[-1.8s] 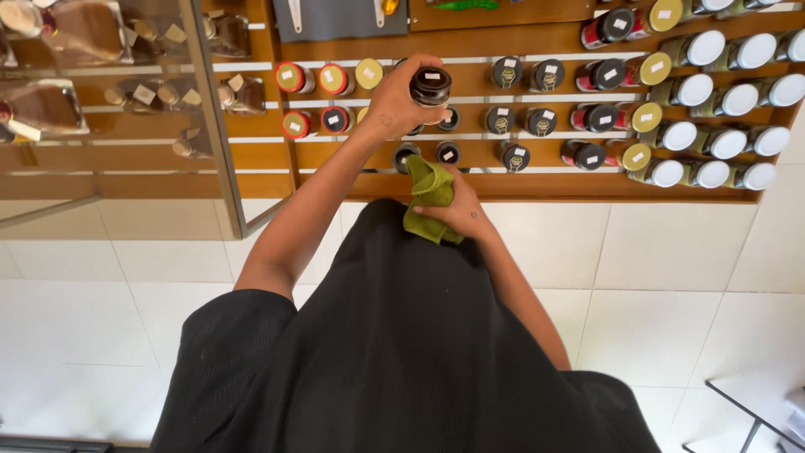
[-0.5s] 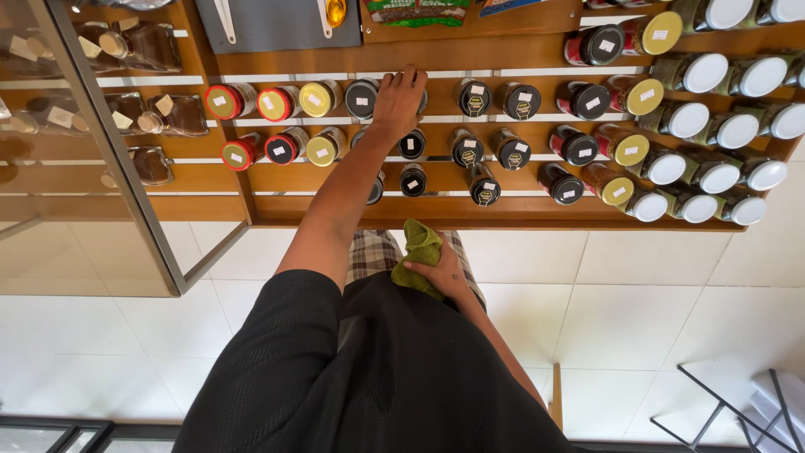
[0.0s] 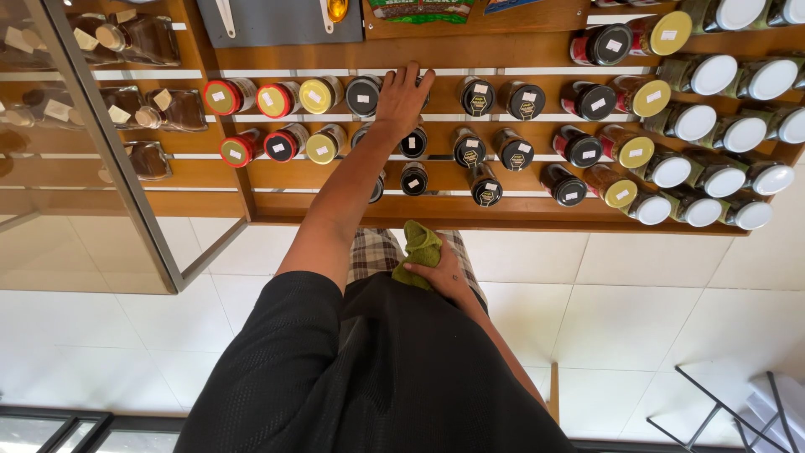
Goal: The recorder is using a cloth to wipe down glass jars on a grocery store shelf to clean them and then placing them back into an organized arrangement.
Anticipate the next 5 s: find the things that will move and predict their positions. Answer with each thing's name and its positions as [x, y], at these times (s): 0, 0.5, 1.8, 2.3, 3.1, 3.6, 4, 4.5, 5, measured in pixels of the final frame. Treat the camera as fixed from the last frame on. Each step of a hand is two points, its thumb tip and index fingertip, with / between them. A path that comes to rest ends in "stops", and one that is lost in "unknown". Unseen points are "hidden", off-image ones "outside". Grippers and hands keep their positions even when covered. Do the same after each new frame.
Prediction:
green cloth: [419, 254] [420, 253] [385, 172] [366, 138] [369, 128] [375, 132] [378, 148] [364, 157] [246, 270]
small black-lidded jar: [414, 93] [416, 97] [379, 87] stops
small black-lidded jar with red and white label: [413, 142] [413, 142] [325, 199] [302, 211] [279, 207] [278, 215] [280, 213] [269, 171] [291, 193]
left hand: [415, 116]/[429, 72] [409, 111]/[430, 82] [327, 209]/[308, 176] [295, 215]/[276, 182] [271, 204]/[251, 172] [267, 211]/[249, 180] [268, 219]/[246, 184] [228, 211]/[219, 149] [248, 252]/[232, 166]
right hand: [407, 265]/[426, 234] [408, 264]/[427, 229] [379, 184]/[407, 145] [364, 164]/[364, 123] [375, 142]/[380, 112] [375, 128]/[390, 118] [379, 142]/[387, 121] [367, 169]/[374, 126] [246, 310]/[225, 233]

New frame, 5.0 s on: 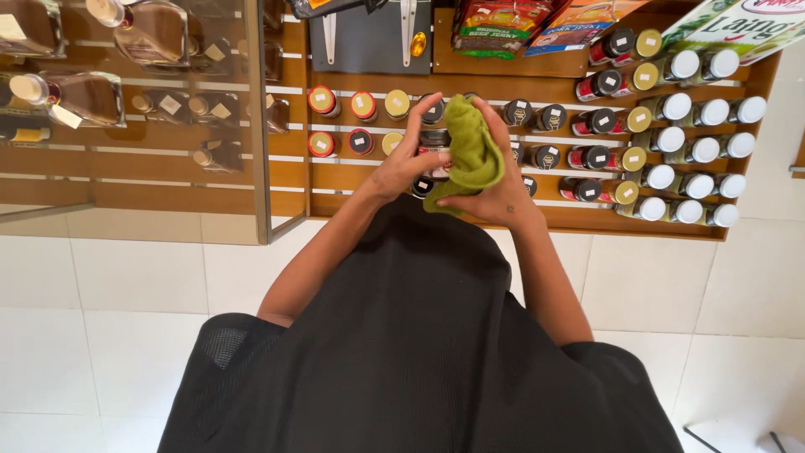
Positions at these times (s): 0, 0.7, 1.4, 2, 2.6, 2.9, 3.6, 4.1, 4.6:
green cloth: [469, 151] [483, 182] [496, 188] [484, 199] [467, 187] [455, 187] [471, 191] [477, 179] [486, 218]
small black-lidded jar with red and white label: [435, 151] [449, 173] [458, 169] [444, 183] [427, 178] [426, 170] [428, 185] [432, 176] [452, 171]
left hand: [445, 158]/[438, 96] [468, 208]/[456, 101] [476, 210]/[477, 100] [448, 216]/[473, 97] [426, 210]/[459, 108] [443, 214]/[446, 99] [403, 176]/[461, 124] [415, 182]/[450, 113] [465, 195]/[460, 149]
right hand: [436, 207]/[482, 104] [451, 210]/[482, 137] [476, 177]/[510, 163] [462, 184]/[494, 172] [422, 207]/[467, 154] [439, 178]/[458, 158] [419, 213]/[468, 154] [428, 204]/[457, 143] [488, 219]/[490, 196]

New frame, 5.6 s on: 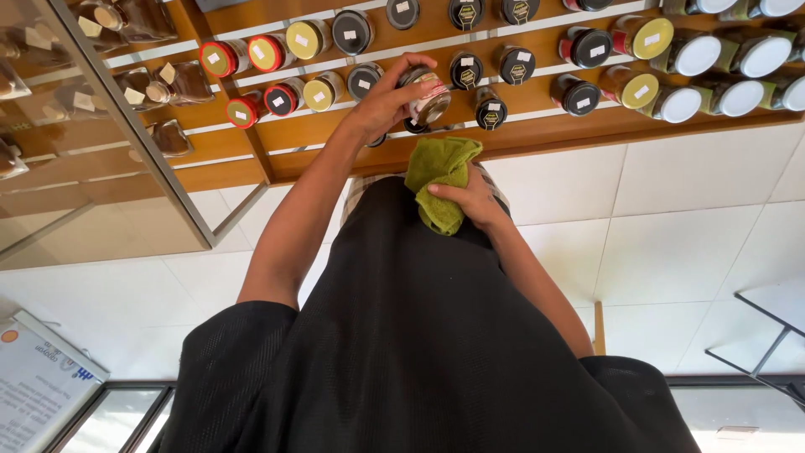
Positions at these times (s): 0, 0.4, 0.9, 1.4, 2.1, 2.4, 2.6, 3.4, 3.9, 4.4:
green cloth: [439, 179] [439, 176] [448, 178] [448, 180] [452, 183] [450, 180] [447, 176] [408, 138] [388, 140] [383, 138]
small black-lidded jar with red and white label: [425, 96] [422, 88] [417, 72] [417, 80] stops
small black-lidded jar with red and white label: [416, 125] [416, 125] [416, 125] [416, 125] [416, 125] [416, 125] [414, 116] [371, 203] [347, 224] [348, 221]
left hand: [430, 87]/[432, 67] [424, 108]/[435, 72] [404, 83]/[424, 68] [408, 82]/[425, 72] [400, 84]/[421, 72] [386, 94]/[407, 57] [404, 128]/[413, 95] [371, 208]/[362, 180] [341, 227]/[332, 203] [341, 225]/[331, 200]
right hand: [433, 187]/[435, 154] [432, 184]/[433, 156] [439, 184]/[446, 161] [438, 186]/[446, 166] [441, 190]/[453, 169] [439, 184]/[449, 158] [435, 181]/[441, 156] [398, 137]/[428, 115] [393, 157]/[385, 133] [382, 152]/[378, 125]

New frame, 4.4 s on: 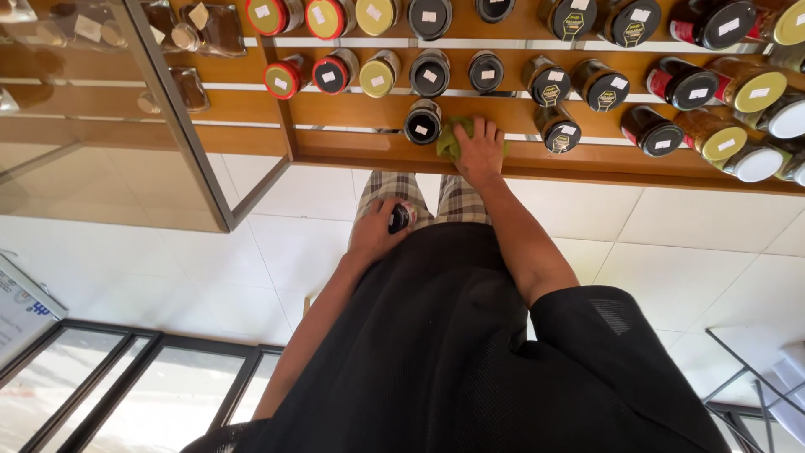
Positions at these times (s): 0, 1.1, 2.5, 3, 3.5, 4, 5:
green cloth: [458, 138] [413, 167] [540, 194] [611, 267] [785, 360] [584, 287] outside
small black-lidded jar with red and white label: [400, 218] [339, 233] [393, 228] [488, 222] [530, 207] [430, 127] [411, 217]
left hand: [408, 231]/[400, 201] [360, 250]/[331, 232] [417, 254]/[397, 230] [510, 317]/[529, 243] [543, 349]/[544, 288] [412, 216]/[416, 190] [388, 434]/[393, 326]
right hand: [452, 152]/[455, 124] [398, 185]/[395, 157] [519, 204]/[524, 172] [611, 276]/[623, 243] outside [664, 323]/[654, 264] outside

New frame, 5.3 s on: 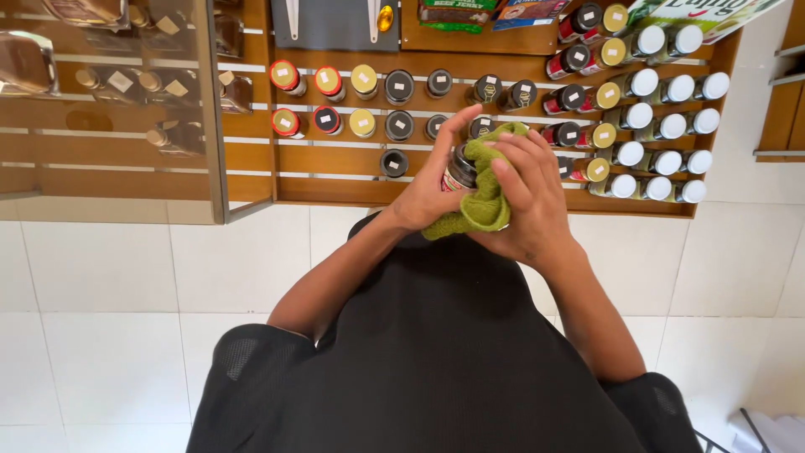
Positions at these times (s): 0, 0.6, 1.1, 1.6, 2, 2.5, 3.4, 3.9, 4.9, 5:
green cloth: [484, 189] [485, 217] [482, 204] [480, 186] [480, 197] [479, 227] [473, 187] [510, 211] [527, 202] [541, 203]
small black-lidded jar with red and white label: [460, 171] [448, 201] [433, 199] [443, 178] [443, 192] [434, 222] [438, 163] [457, 168] [483, 153] [483, 157]
left hand: [482, 196]/[476, 105] [450, 244]/[505, 128] [428, 245]/[461, 113] [458, 223]/[450, 104] [427, 203]/[474, 126] [417, 243]/[464, 152] [417, 151]/[439, 144] [452, 168]/[465, 136] [486, 173]/[486, 142] [481, 178]/[488, 148]
right hand: [461, 214]/[499, 156] [505, 212]/[494, 186] [486, 220]/[478, 188] [470, 199]/[485, 194] [446, 216]/[487, 188] [468, 212]/[485, 210] [438, 201]/[489, 156] [495, 213]/[526, 184] [522, 200]/[528, 183] [535, 201]/[542, 184]

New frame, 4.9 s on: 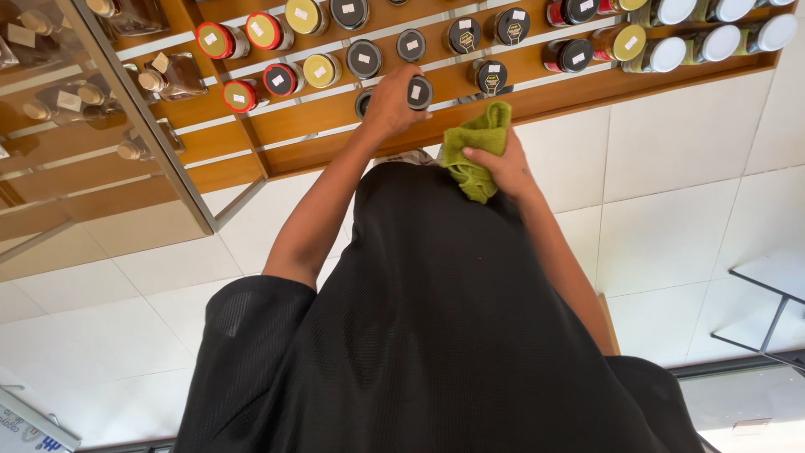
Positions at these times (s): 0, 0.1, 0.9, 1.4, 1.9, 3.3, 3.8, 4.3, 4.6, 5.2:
green cloth: [477, 150] [494, 149] [519, 182] [517, 187] [500, 186] [520, 110] [530, 98] [527, 89] [529, 89] [540, 70]
small black-lidded jar with red and white label: [418, 93] [422, 96] [407, 101] [406, 102] [405, 102] [414, 67] stops
left hand: [429, 117]/[419, 76] [429, 121]/[427, 81] [403, 110]/[415, 88] [401, 112]/[414, 88] [399, 116]/[414, 87] [473, 56]/[453, 4] [473, 22]/outside outside outside outside
right hand: [467, 152]/[478, 123] [483, 150]/[494, 120] [511, 179]/[524, 157] [509, 183]/[521, 164] [491, 182]/[507, 159] [519, 111]/[514, 88] [527, 94]/[527, 72] [523, 79]/[526, 61] [524, 81]/[530, 62] [542, 56]/[549, 38]

